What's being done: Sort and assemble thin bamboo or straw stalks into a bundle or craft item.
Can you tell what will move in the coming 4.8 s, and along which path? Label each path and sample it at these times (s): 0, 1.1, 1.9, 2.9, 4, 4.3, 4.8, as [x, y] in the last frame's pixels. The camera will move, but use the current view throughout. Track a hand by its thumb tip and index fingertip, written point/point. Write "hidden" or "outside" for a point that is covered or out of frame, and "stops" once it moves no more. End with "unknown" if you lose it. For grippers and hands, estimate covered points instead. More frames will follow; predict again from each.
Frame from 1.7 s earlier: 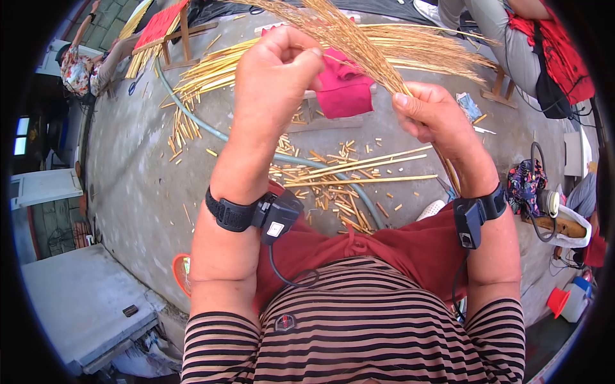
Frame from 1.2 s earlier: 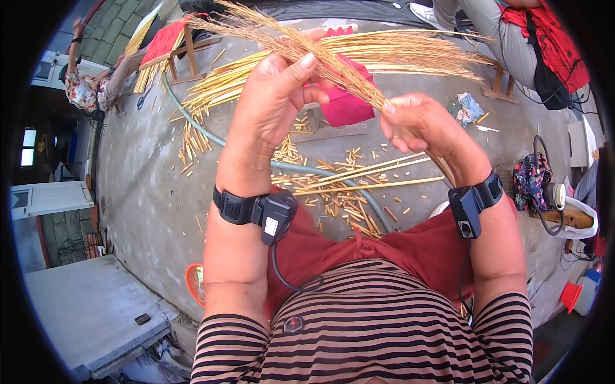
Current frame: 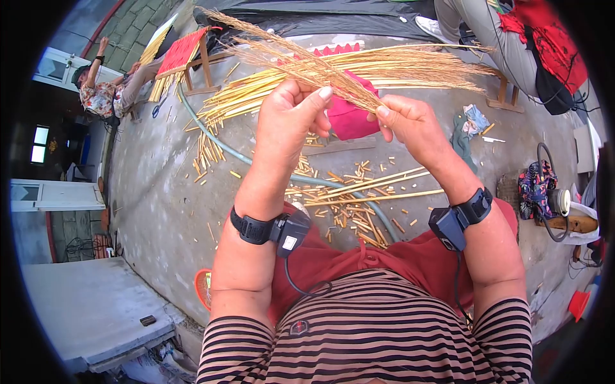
bundle of reed stalks with feathery tips: [377, 107] [382, 105] [383, 94] [391, 97] [374, 102] stops
left hand: [328, 90]/[325, 92] [357, 97]/[355, 100] [356, 91]/[361, 98] [275, 70]/[277, 74] [355, 91]/[354, 87] [353, 92]/[354, 89] [357, 93]/[355, 95]
right hand: [378, 109]/[373, 120] [381, 110]/[386, 124] [387, 103]/[391, 96] [390, 101]/[388, 101] [378, 107]/[375, 117] stops

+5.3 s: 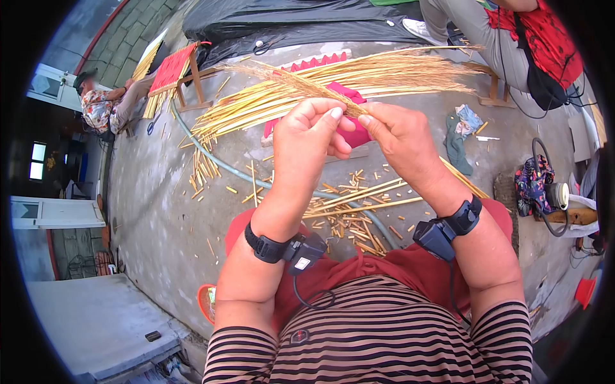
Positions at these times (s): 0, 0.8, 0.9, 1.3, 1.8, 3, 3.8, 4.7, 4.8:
bundle of reed stalks with feathery tips: [357, 111] [357, 112] [360, 114] [367, 113] [360, 118] [356, 123] [360, 124] [399, 116] [382, 107]
left hand: [339, 110]/[343, 109] [334, 113]/[333, 115] [317, 102]/[316, 104] [249, 101]/[240, 86] [308, 100]/[306, 104] [249, 97]/[249, 100] [248, 101]/[250, 105] [401, 135]/[397, 115] [376, 119]/[377, 108]
right hand: [366, 118]/[362, 112] [366, 122]/[364, 113] [367, 120]/[365, 110] [371, 118]/[367, 126] [367, 121]/[360, 132] [369, 128]/[367, 131] [371, 128]/[369, 129] [449, 68]/[429, 60] [436, 66]/[414, 59]

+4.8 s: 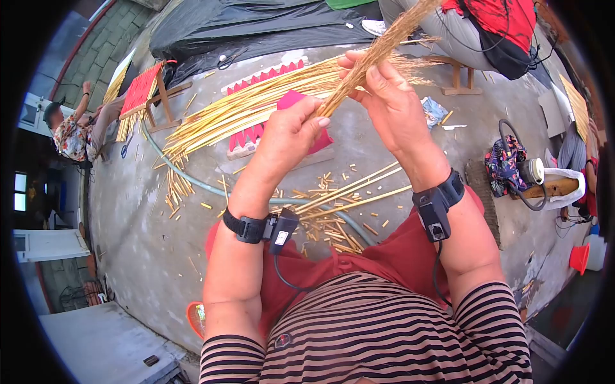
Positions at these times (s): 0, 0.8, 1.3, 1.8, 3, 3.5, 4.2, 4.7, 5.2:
bundle of reed stalks with feathery tips: [328, 108] [289, 130] [287, 129] [296, 125] [277, 128] [274, 127] [259, 128] [273, 128] [262, 127]
left hand: [325, 121]/[326, 110] [284, 137]/[289, 141] [291, 137]/[291, 129] [294, 134]/[300, 139] [284, 129]/[287, 124] [282, 131]/[285, 120] [266, 131]/[270, 131] [278, 129]/[285, 128] [277, 130]/[281, 130]
right hand: [373, 62]/[352, 59] [306, 125]/[302, 119] [307, 117]/[302, 118] [304, 124]/[302, 126] [307, 117]/[306, 118] [299, 125]/[300, 125] [310, 112]/[309, 118] [305, 116]/[301, 116] [328, 99]/[323, 97]

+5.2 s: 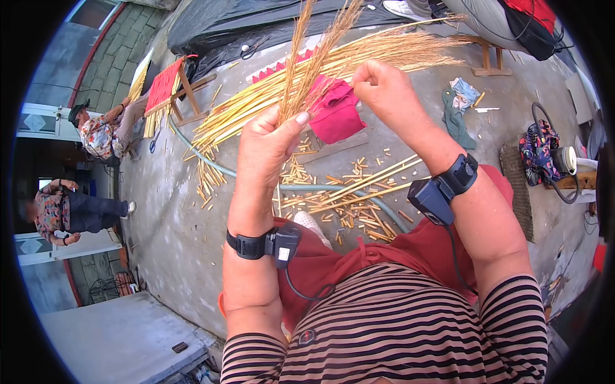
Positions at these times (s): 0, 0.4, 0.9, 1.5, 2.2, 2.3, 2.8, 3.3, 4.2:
bundle of reed stalks with feathery tips: [289, 113] [286, 114] [298, 114] [286, 112] [294, 116] [294, 117] [293, 116] [309, 116] [287, 124]
left hand: [305, 116]/[310, 115] [301, 114]/[305, 115] [313, 118]/[315, 111] [300, 117]/[302, 113] [309, 118]/[312, 121] [309, 119]/[311, 121] [308, 118]/[311, 118] [319, 120]/[324, 122] [290, 125]/[300, 137]
right hand: [358, 81]/[352, 79] [331, 99]/[326, 98] [331, 101]/[330, 102] [344, 95]/[338, 94] [327, 105]/[323, 100] [329, 105]/[323, 102] [334, 101]/[335, 108] [343, 101]/[344, 106] [337, 91]/[328, 93]

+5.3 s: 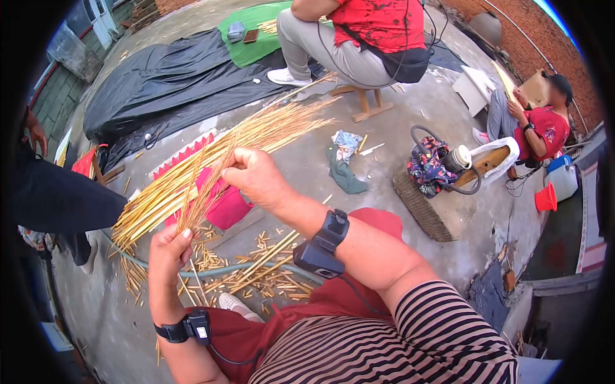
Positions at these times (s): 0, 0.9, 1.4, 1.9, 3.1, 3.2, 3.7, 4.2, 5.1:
bundle of reed stalks with feathery tips: [187, 225] [206, 221] [213, 211] [212, 216] [185, 225] [184, 227] [191, 228] [202, 225] [98, 351]
left hand: [190, 231]/[196, 236] [213, 224]/[216, 221] [215, 215]/[212, 190] [219, 219]/[222, 218] [196, 222]/[197, 220] [196, 224]/[197, 222] [199, 227]/[201, 224] [205, 223]/[212, 221] [101, 280]/[99, 274]
right hand: [223, 174]/[225, 175] [269, 161]/[268, 162] [224, 204]/[219, 200] [222, 206]/[222, 206] [236, 184]/[236, 178] [223, 202]/[221, 197] [234, 176]/[234, 181] [213, 209]/[212, 210] [247, 162]/[243, 167]

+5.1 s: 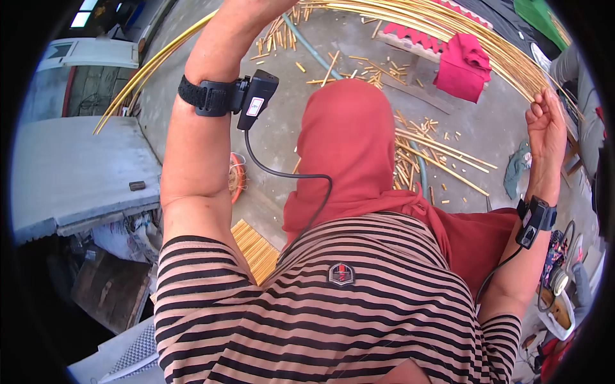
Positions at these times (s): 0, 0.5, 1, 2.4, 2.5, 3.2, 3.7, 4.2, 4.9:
bundle of reed stalks with feathery tips: [197, 27] [354, 30] [547, 87] [292, 71] [308, 72] [278, 133] [296, 124] stops
cut pale straw stalk: [330, 70] [330, 70] [330, 70] [330, 70] [330, 70] [330, 70] [330, 70] [343, 88] hidden
cut pale straw stalk: hidden hidden hidden hidden hidden [326, 86] [326, 86] [364, 80] hidden
left hand: outside [417, 67]/[417, 60] [519, 73]/[560, 75] [304, 77]/[302, 78] [318, 79]/[317, 81] [283, 141]/[278, 142] [324, 122]/[309, 104] [330, 125]/[324, 116] [393, 118]/[393, 103]
right hand: [549, 94]/[542, 89] [479, 132]/[485, 111] [538, 128]/[541, 107] [507, 152]/[511, 141] [507, 155]/[510, 144] [487, 157]/[489, 144] [467, 144]/[468, 130] [477, 147]/[479, 136] [516, 129]/[519, 122]

